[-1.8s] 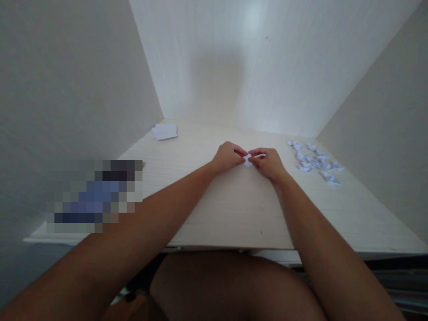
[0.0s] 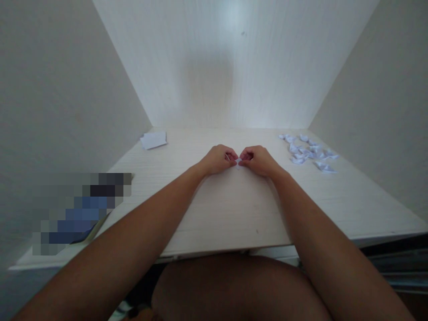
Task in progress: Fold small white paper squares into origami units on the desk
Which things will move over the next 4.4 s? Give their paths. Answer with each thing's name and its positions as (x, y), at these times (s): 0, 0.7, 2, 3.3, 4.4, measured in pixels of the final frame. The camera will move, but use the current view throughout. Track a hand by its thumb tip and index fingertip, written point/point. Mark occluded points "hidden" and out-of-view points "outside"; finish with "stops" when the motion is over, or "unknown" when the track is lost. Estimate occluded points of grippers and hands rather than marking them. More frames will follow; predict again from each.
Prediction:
folded white paper piece: (239, 161) (236, 173) stops
left hand: (239, 163)/(236, 161) (229, 174)/(232, 174) (226, 176)/(238, 178) (233, 199)/(237, 179) (227, 177)/(235, 180)
right hand: (238, 161)/(239, 158) (241, 171)/(238, 171) (244, 175)/(241, 180) (246, 180)/(236, 181) (245, 177)/(241, 182)

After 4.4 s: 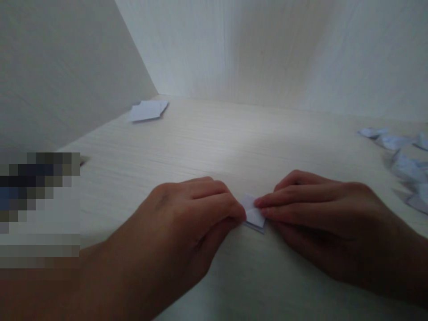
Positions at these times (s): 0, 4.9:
folded white paper piece: (253, 213) (256, 223)
left hand: (232, 213)/(249, 227) (256, 227)/(253, 202)
right hand: (277, 225)/(264, 237) (294, 290)/(279, 292)

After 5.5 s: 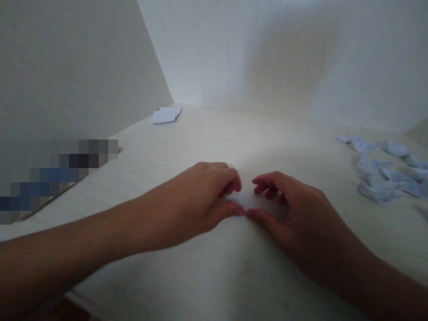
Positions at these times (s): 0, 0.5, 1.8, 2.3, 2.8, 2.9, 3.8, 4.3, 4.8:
folded white paper piece: (243, 202) (241, 205) (249, 177) (254, 173) (253, 172) (253, 170) (253, 173) stops
left hand: (242, 205)/(235, 197) (245, 213)/(233, 211) (252, 186)/(252, 174) (255, 181)/(251, 168) (253, 176)/(250, 172) (252, 175)/(251, 172) (253, 173)/(249, 173) (253, 177)/(250, 174) (254, 177)/(250, 176)
right hand: (255, 206)/(254, 188) (250, 211)/(248, 189) (247, 184)/(247, 177) unknown

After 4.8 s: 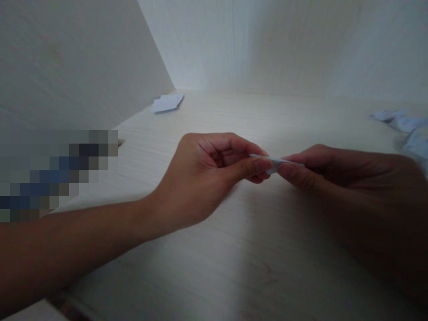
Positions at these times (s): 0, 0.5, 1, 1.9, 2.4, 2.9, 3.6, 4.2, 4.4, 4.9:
folded white paper piece: (276, 164) (276, 167) (281, 172) (278, 180) (273, 184) (271, 182) (274, 165) (281, 153) (284, 149) (281, 149)
left hand: (277, 167)/(273, 166) (279, 169)/(278, 170) (276, 179)/(287, 176) (277, 187)/(284, 188) (286, 177)/(278, 187) (284, 168)/(268, 186) (279, 152)/(268, 172) (282, 156)/(280, 156) (284, 156)/(283, 155) (285, 153)/(284, 157)
right hand: (275, 172)/(276, 170) (280, 171)/(281, 172) (290, 179)/(283, 182) (305, 185)/(290, 207) (294, 183)/(296, 205) (277, 181)/(294, 213) (273, 176)/(279, 163) (278, 171)/(282, 159) (279, 171)/(284, 150) (278, 169)/(278, 148)

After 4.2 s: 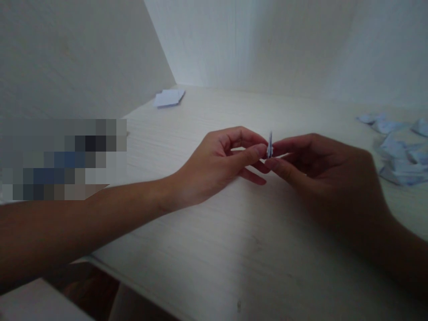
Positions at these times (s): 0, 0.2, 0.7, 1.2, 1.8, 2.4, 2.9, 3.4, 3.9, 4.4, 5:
folded white paper piece: (270, 147) (273, 144) (270, 144) (273, 147) (276, 142) (287, 150) (280, 154) (277, 163) (278, 164) (275, 169) (266, 159)
left hand: (271, 149)/(270, 150) (272, 150)/(272, 149) (273, 147)/(273, 151) (276, 155)/(270, 144) (280, 160)/(270, 141) (274, 155)/(273, 148) (277, 157)/(277, 150) (279, 160)/(282, 152) (278, 160)/(286, 156) (271, 168)/(275, 164) (277, 163)/(267, 150)
right hand: (267, 162)/(271, 153) (268, 162)/(274, 145) (267, 160)/(269, 144) (265, 164)/(273, 147) (262, 166)/(271, 137) (269, 160)/(270, 145) (270, 160)/(268, 130) (260, 177)/(257, 135) (261, 177)/(255, 143) (265, 182)/(252, 156) (267, 168)/(263, 140)

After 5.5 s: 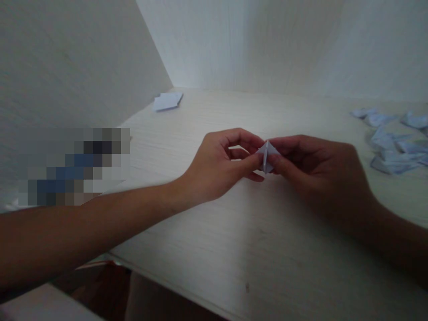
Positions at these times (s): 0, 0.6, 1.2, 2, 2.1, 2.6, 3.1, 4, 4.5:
folded white paper piece: (267, 157) (265, 160) (265, 158) (269, 166) (268, 168) (269, 171) (265, 179) (262, 181) (262, 169)
left hand: (273, 158)/(266, 151) (272, 160)/(265, 154) (274, 162)/(265, 151) (276, 155)/(278, 152) (275, 155)/(276, 153) (271, 160)/(269, 158) (265, 168)/(264, 165) (271, 171)/(262, 172) (264, 158)/(262, 160)
right hand: (266, 160)/(261, 148) (264, 159)/(262, 158) (260, 158)/(263, 160) (268, 151)/(277, 166) (266, 153)/(275, 166) (267, 152)/(273, 168) (261, 159)/(271, 175) (262, 168)/(268, 175) (260, 164)/(263, 161)

